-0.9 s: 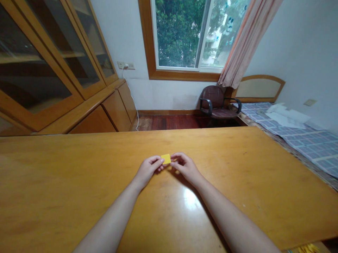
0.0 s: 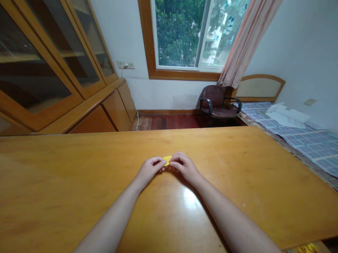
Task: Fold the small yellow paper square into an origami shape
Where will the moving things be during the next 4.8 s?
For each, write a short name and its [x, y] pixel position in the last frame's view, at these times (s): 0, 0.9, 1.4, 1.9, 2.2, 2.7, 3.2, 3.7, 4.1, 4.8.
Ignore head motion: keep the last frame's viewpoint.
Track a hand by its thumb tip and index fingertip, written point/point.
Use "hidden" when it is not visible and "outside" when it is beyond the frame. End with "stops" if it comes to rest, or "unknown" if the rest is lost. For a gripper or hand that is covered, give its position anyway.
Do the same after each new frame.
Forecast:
left hand: [167, 163]/[165, 168] [167, 164]/[166, 156] stops
right hand: [171, 163]/[171, 164] [172, 162]/[172, 162] [172, 162]/[172, 162] [172, 161]/[173, 158] [171, 163]/[173, 157] [171, 162]/[174, 157] [171, 162]/[172, 161] stops

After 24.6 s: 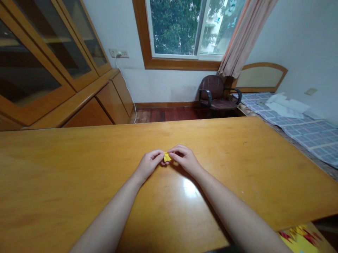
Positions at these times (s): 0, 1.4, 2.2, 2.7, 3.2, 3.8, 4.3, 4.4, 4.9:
right hand: [170, 154]/[168, 154] [170, 157]/[169, 147] [169, 158]/[168, 148] stops

